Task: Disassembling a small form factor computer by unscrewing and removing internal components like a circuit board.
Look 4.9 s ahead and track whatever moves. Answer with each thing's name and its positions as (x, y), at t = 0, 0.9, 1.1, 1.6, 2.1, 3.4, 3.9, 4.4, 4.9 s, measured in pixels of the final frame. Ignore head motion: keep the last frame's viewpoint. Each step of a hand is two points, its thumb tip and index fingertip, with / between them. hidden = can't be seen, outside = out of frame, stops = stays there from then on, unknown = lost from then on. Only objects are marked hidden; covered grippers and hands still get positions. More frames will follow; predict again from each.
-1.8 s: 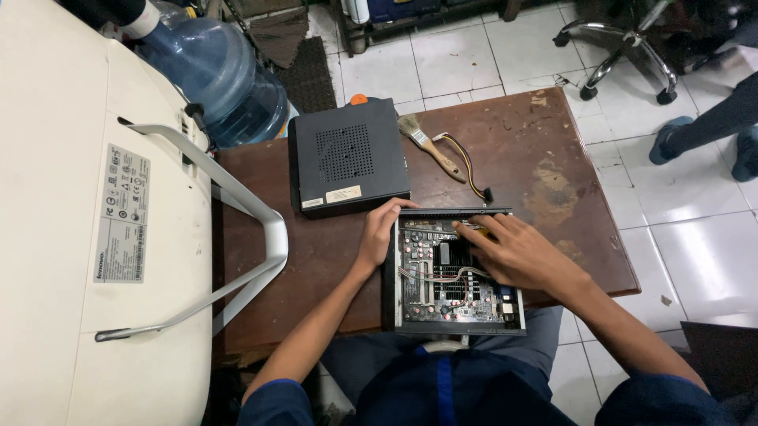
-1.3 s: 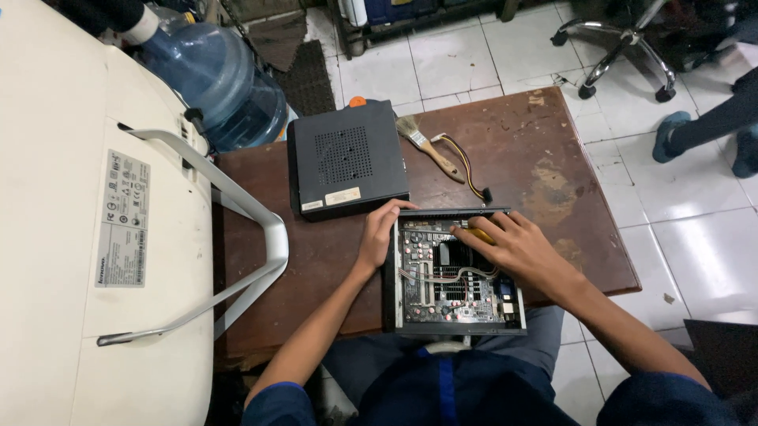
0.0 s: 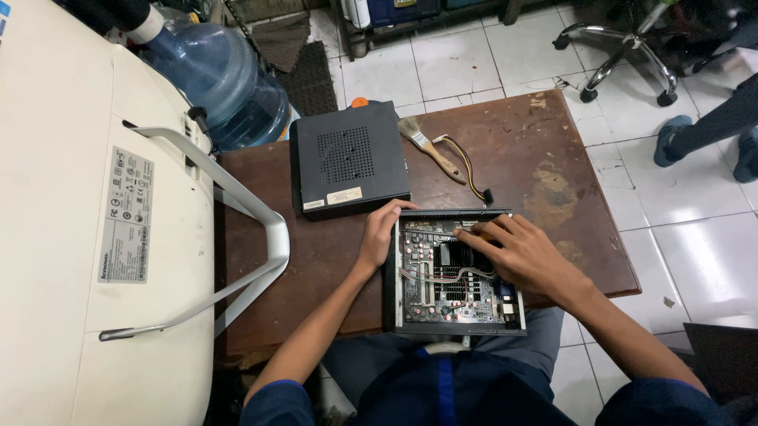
yellow and black screwdriver: (469, 232) (469, 233) (473, 235) (473, 235) (469, 235) (457, 227) (462, 233) (533, 226) (581, 198)
right hand: (489, 248)/(461, 236) (491, 243)/(466, 236) (485, 246)/(464, 237) (495, 244)/(467, 238) (493, 243)/(465, 241) (450, 237)/(461, 210) (458, 243)/(468, 215) (528, 247)/(569, 215) (575, 204)/(617, 188)

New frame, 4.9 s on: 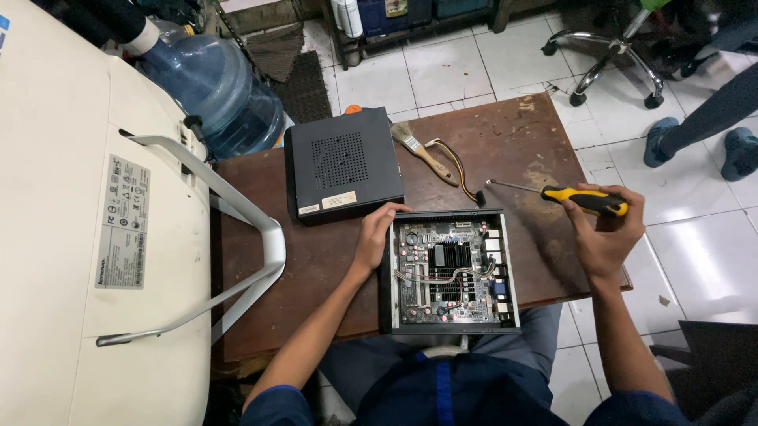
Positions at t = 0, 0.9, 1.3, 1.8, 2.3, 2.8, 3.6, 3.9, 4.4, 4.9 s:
yellow and black screwdriver: (568, 196) (605, 221) (624, 234) (636, 258) (528, 277) (525, 272) (550, 266) stops
open computer chassis with motherboard: (454, 272) (454, 273) (454, 272) (454, 272) (455, 270) (464, 270) (485, 261) stops
black front panel with green circuit board and wires: (385, 277) (384, 279) (378, 280) (371, 281) (360, 281) (351, 267) (380, 271) (385, 274) (377, 271) (365, 269)
left hand: (392, 211)/(412, 213) (400, 215)/(414, 213) (390, 228)/(402, 211) (355, 237)/(385, 213) (340, 235)/(368, 211) (319, 226)/(350, 204) (357, 230)/(380, 230) (369, 230)/(388, 232) (417, 275)/(412, 265) (393, 271)/(400, 264)
right hand: (564, 203)/(603, 186) (633, 214)/(653, 217) (668, 225)/(673, 229) (605, 244)/(623, 227) (510, 285)/(506, 236) (515, 289)/(510, 238) (538, 281)/(528, 233) stops

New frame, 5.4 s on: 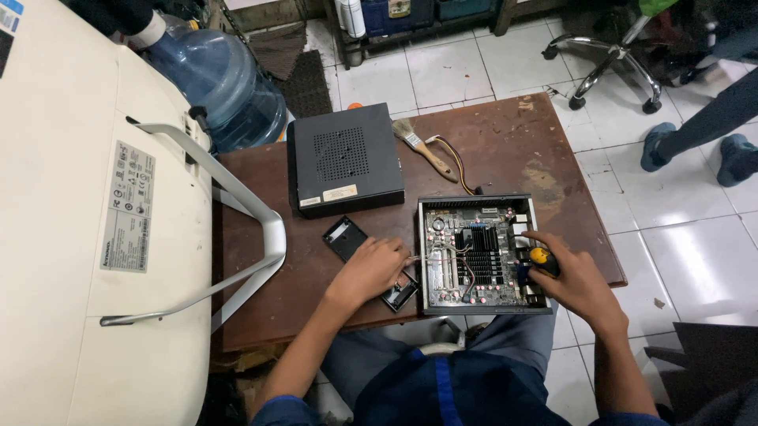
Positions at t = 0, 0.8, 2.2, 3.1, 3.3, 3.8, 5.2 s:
yellow and black screwdriver: (544, 259) (544, 260) (548, 262) (548, 260) (549, 261) (559, 256) (560, 253)
black front panel with green circuit board and wires: (368, 263) (366, 256) (366, 256) (329, 269) (325, 273) stops
left hand: (404, 266)/(401, 263) (442, 259)/(454, 250) (446, 250)/(456, 220) (347, 285)/(359, 278) (341, 289)/(352, 285) (342, 290)/(366, 265) (385, 269)/(403, 257)
right hand: (530, 276)/(524, 231) (523, 275)/(517, 230) (527, 274)/(524, 232) (536, 274)/(528, 230) (534, 275)/(529, 233) (546, 267)/(543, 225) (550, 264)/(544, 222)

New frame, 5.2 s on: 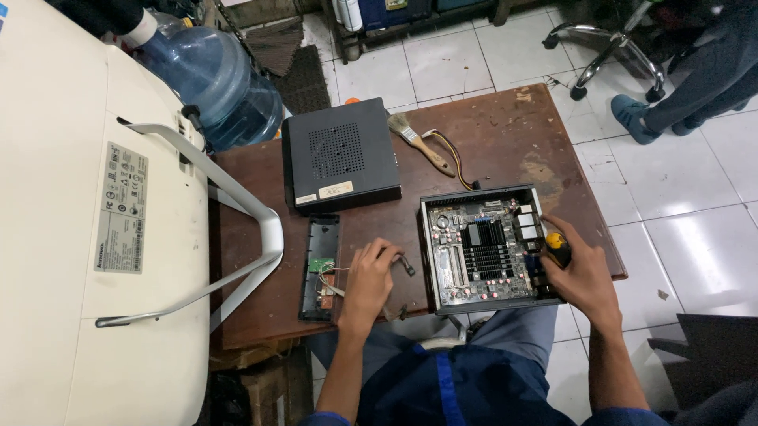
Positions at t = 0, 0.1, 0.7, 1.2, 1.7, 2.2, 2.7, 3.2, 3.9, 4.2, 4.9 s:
yellow and black screwdriver: (558, 247) (562, 246) (641, 221) (630, 190) (613, 185) (618, 186) (677, 214) (563, 225) (472, 189) (477, 198) (473, 201)
open computer chassis with motherboard: (488, 250) (492, 247) (551, 209) (549, 193) (538, 187) stops
black front panel with green circuit board and wires: (320, 267) (317, 267) (317, 264) (323, 268) (371, 267) (389, 269) (397, 254) (399, 255) (404, 246) stops
left hand: (382, 266)/(400, 253) (380, 269)/(397, 257) (332, 273)/(302, 250) (344, 286)/(312, 265) (388, 296)/(358, 263) (395, 297)/(379, 265) (397, 278)/(390, 247) (401, 263)/(408, 241) (407, 252)/(415, 237) (407, 255)/(415, 240) (411, 252)/(419, 234)
right hand: (548, 258)/(542, 216) (549, 256)/(546, 216) (615, 227)/(628, 184) (612, 207)/(614, 162) (598, 201)/(597, 160) (596, 191)/(597, 163) (638, 199)/(663, 177) (602, 238)/(572, 208) (492, 197)/(480, 158) (476, 211)/(479, 179) (470, 216)/(463, 184)

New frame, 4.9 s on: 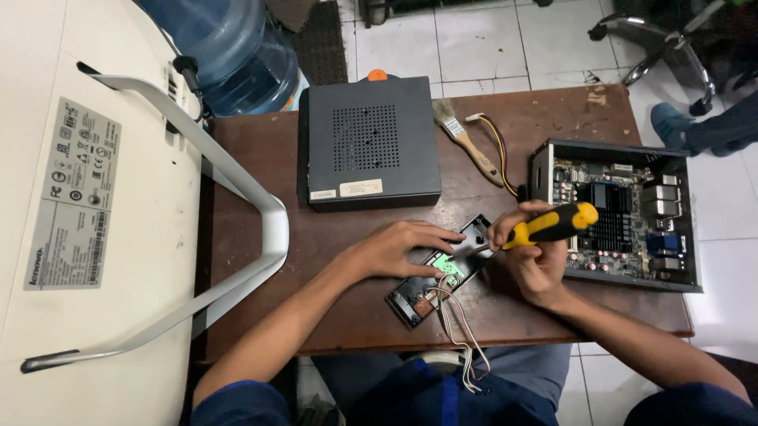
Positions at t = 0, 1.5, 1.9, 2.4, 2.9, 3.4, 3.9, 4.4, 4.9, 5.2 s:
yellow and black screwdriver: (535, 230) (484, 231) (473, 238) (478, 223) (481, 223) (473, 235) (469, 239) stops
right hand: (531, 249)/(524, 205) (487, 251)/(525, 205) (459, 264)/(481, 227) (478, 241)/(489, 210) (480, 252)/(482, 212) (480, 237)/(455, 218) (499, 237)/(458, 210) (481, 244)/(449, 226) (468, 248)/(452, 227) (479, 241)/(446, 232)

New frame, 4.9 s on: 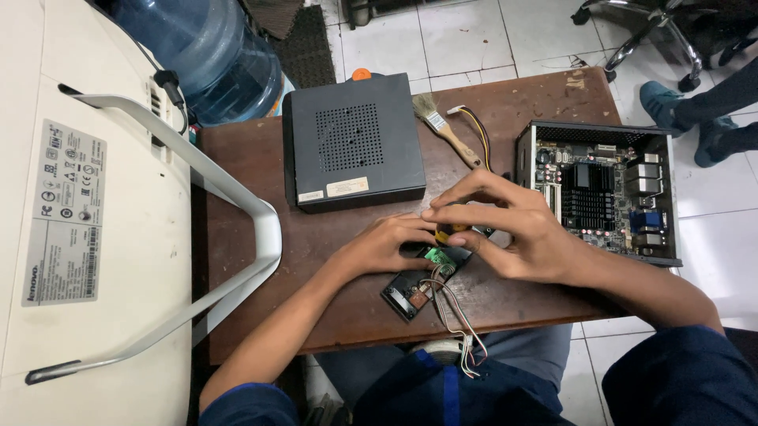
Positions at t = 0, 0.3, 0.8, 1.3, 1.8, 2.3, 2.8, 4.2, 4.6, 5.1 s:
left hand: (435, 268)/(446, 247) (435, 266)/(444, 245) (438, 267)/(442, 247) (438, 270)/(436, 252) (435, 253)/(440, 249) (437, 251)/(442, 247) (443, 255)/(444, 248) (436, 249)/(444, 241) stops
right hand: (450, 235)/(431, 216) (460, 228)/(425, 221) (448, 233)/(427, 231) (445, 233)/(423, 233) (447, 241)/(440, 230) (440, 237)/(441, 226) (440, 252)/(443, 229) (465, 239)/(457, 220) (453, 245)/(450, 230) (444, 273)/(438, 237)

